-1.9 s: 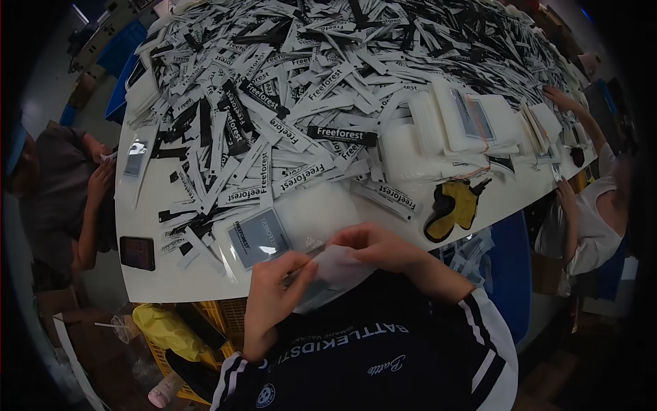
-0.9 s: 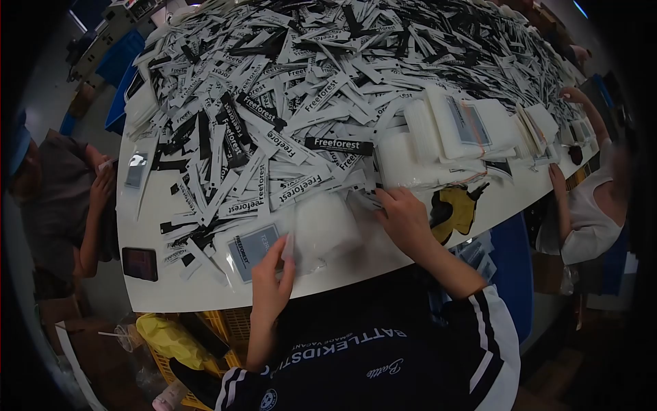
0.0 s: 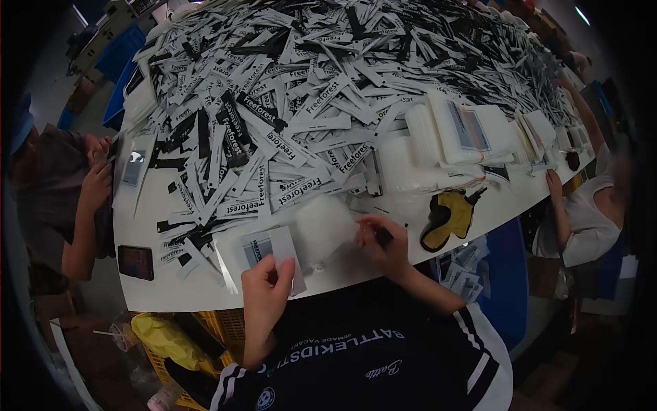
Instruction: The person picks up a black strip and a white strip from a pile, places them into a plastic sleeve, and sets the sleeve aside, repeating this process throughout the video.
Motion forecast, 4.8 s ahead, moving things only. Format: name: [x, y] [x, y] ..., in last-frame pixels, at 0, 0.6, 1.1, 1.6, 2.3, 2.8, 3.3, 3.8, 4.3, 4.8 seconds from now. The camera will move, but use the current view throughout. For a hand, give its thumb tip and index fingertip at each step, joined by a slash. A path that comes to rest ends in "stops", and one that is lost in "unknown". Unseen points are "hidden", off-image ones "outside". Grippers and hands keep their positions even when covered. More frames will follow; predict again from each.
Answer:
clear plastic sleeve with grey label: [269, 261] [289, 265] [272, 242] [312, 270] [323, 275] [324, 280] [333, 296] [422, 288] hidden hidden
black and white strip pair: [380, 235] [335, 249] [316, 278] [412, 235] [342, 256] hidden hidden hidden hidden hidden
left hand: [289, 260]/[286, 273] [328, 272]/[320, 274] [299, 273]/[288, 268] [340, 283]/[309, 237] [343, 297]/[317, 236] [312, 281]/[299, 263] [326, 289]/[322, 281] [325, 266]/[309, 233] [319, 252]/[304, 223] [319, 254]/[299, 225]
right hand: [375, 224]/[368, 220] [328, 268]/[324, 261] [324, 266]/[310, 243] [403, 232]/[375, 216] [357, 249]/[337, 237] [339, 269]/[331, 269] [341, 296]/[338, 287] [413, 261]/[404, 238] [440, 253]/[446, 251] [372, 219]/[365, 208]

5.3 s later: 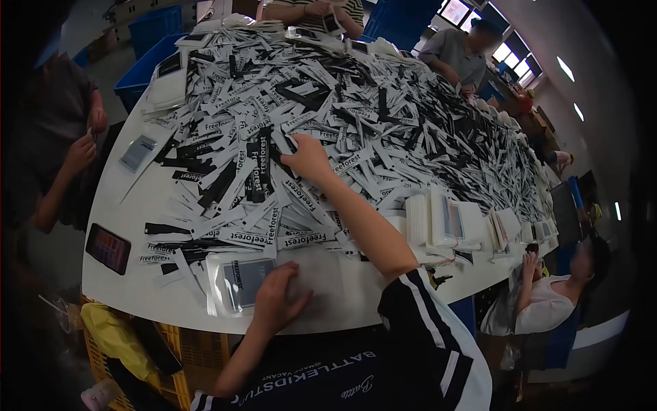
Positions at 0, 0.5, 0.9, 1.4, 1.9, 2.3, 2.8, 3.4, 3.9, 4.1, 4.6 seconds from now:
clear plastic sleeve with grey label: [277, 284] [277, 278] [264, 282] [268, 292] [284, 296] [267, 298] [315, 307] [331, 309] [338, 322] [329, 333] [330, 317]
black and white strip pair: [287, 144] [329, 189] [380, 200] [384, 297] [352, 292] [322, 307] [380, 317] [422, 297] [374, 301] hidden hidden
left hand: [304, 292]/[294, 272] [312, 297]/[302, 265] [293, 286]/[294, 272] [302, 292]/[292, 302] [335, 307]/[317, 311] [318, 306]/[313, 304] [345, 340]/[350, 324] [351, 329]/[356, 279] [333, 311]/[332, 305] [332, 311]/[331, 307] [334, 310]/[319, 311]
right hand: [283, 159]/[290, 142] [325, 188]/[337, 188] [365, 198]/[364, 202] [389, 287]/[382, 299] [338, 305]/[338, 300] [325, 312]/[318, 292] [355, 321]/[360, 310] [446, 294]/[440, 273] [385, 294]/[384, 280] [366, 313]/[354, 302] [355, 308]/[348, 305]

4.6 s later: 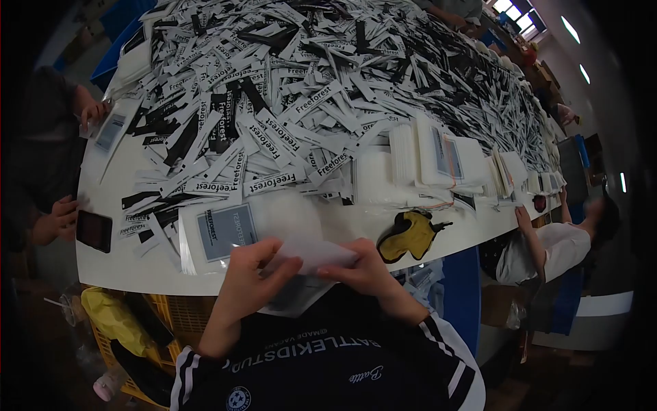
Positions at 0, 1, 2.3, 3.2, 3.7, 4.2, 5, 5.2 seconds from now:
clear plastic sleeve with grey label: [253, 228] [238, 231] [266, 242] [259, 223] [290, 259] [309, 270] [291, 271] [302, 295]
black and white strip pair: hidden hidden [344, 245] [338, 278] [372, 235] [354, 248] hidden hidden
left hand: [299, 265]/[283, 266] [275, 246]/[266, 222] [319, 258]/[294, 268] [284, 255]/[272, 245] [317, 278]/[305, 221] [309, 272]/[297, 228] [284, 270]/[274, 266] [309, 283]/[299, 276]
right hand: [323, 262]/[317, 258] [298, 124]/[298, 117] [335, 237]/[333, 246] [316, 254]/[307, 233] [367, 230]/[360, 217] [336, 250]/[325, 228] [324, 259]/[315, 253] [314, 284]/[306, 274]

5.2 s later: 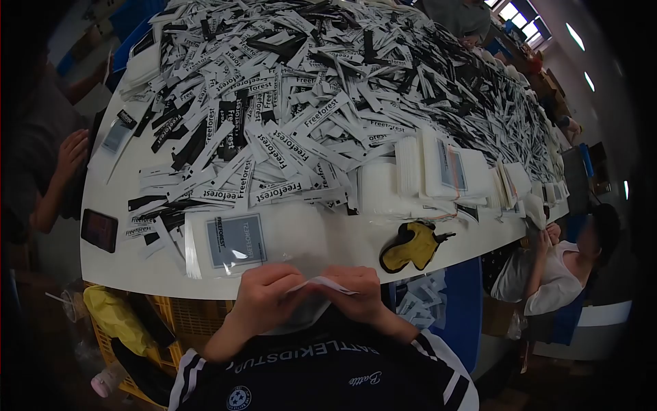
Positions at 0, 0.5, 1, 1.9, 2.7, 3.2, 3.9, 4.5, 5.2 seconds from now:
clear plastic sleeve with grey label: [261, 239] [261, 239] [242, 241] [247, 255] [251, 253] [274, 262] [277, 266] [298, 271] [292, 282]
black and white strip pair: hidden hidden [246, 101] [358, 241] [314, 271] [370, 274] [375, 241] [323, 252] hidden
left hand: [312, 291]/[303, 284] [297, 256]/[285, 227] [284, 257]/[278, 235] [275, 256]/[267, 271] [302, 267]/[290, 272] [324, 309]/[324, 263] [311, 287]/[297, 229] [314, 294]/[304, 233] [291, 280]/[280, 270]
right hand: [317, 292]/[310, 282] [343, 244]/[341, 215] [240, 115]/[254, 101] [346, 230]/[342, 242] [302, 278]/[295, 261] [332, 284]/[332, 270] [382, 229]/[358, 221] [329, 253]/[318, 238] [317, 289]/[308, 260]

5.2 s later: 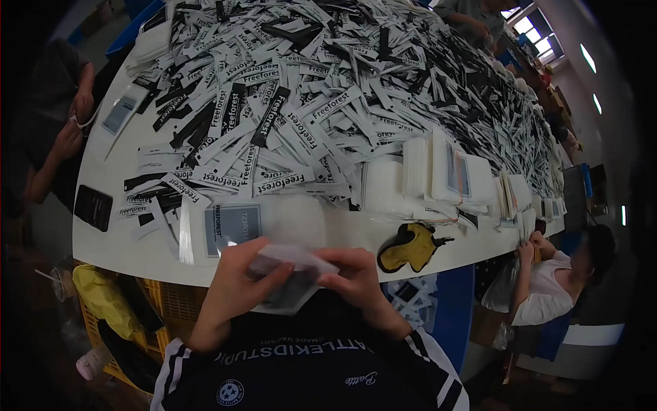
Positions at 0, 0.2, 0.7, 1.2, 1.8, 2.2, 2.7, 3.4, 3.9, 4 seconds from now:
clear plastic sleeve with grey label: [292, 275] [298, 290] hidden hidden hidden hidden hidden hidden hidden hidden
clear plastic sleeve with grey label: [257, 226] [257, 226] [257, 226] [236, 229] [233, 227] [283, 238] [267, 249] [261, 244] [310, 265] [317, 262]
black and white strip pair: hidden hidden hidden [300, 99] [378, 190] [362, 248] [307, 253] [294, 274] [375, 256] [377, 254]
left hand: [290, 273]/[278, 262] [301, 286]/[295, 279] [297, 250]/[284, 221] [283, 254]/[265, 223] [265, 246]/[257, 255] [309, 254]/[295, 262] [305, 255]/[298, 253] [303, 268]/[301, 254] [330, 289]/[324, 241] [331, 285]/[323, 235]
right hand: [316, 284]/[309, 254] [308, 284]/[306, 274] [399, 287]/[392, 257] [292, 110]/[303, 95] [379, 173]/[368, 176] [336, 241]/[336, 247] [311, 268]/[302, 243] [301, 273]/[294, 236] [335, 272]/[334, 252] [341, 265]/[340, 246]

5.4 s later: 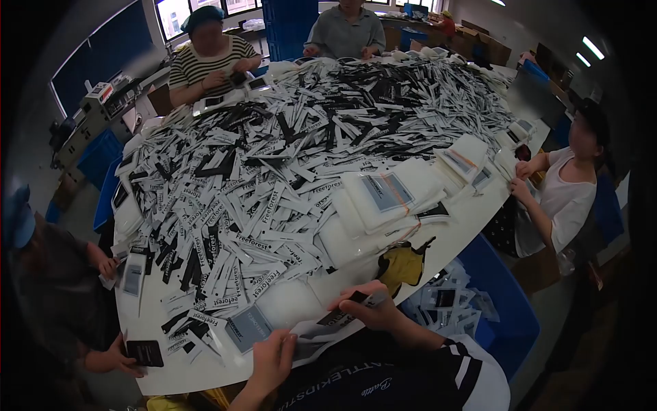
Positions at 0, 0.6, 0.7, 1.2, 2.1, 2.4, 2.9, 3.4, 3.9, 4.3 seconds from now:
clear plastic sleeve with grey label: [313, 337] [314, 337] [320, 338] [325, 338] [350, 327] [447, 312] hidden hidden hidden hidden
black and white strip pair: [351, 306] [320, 313] hidden hidden hidden hidden hidden hidden hidden hidden
bunch of black and white strips: hidden hidden hidden hidden hidden hidden [394, 149] [387, 148] [282, 161] [255, 202]
left hand: [293, 338]/[290, 335] [308, 332]/[304, 331] [310, 331]/[308, 329] [322, 336]/[319, 327] [340, 330]/[337, 326] [304, 321]/[302, 311] [287, 323]/[285, 317] stops
right hand: [338, 305]/[330, 307] [327, 322]/[315, 307] [330, 324]/[323, 318] [331, 330]/[327, 327] [362, 323]/[352, 319] [440, 303]/[432, 289] [412, 166]/[392, 141] [389, 157]/[384, 147] [290, 175]/[283, 163] [275, 201]/[267, 193]

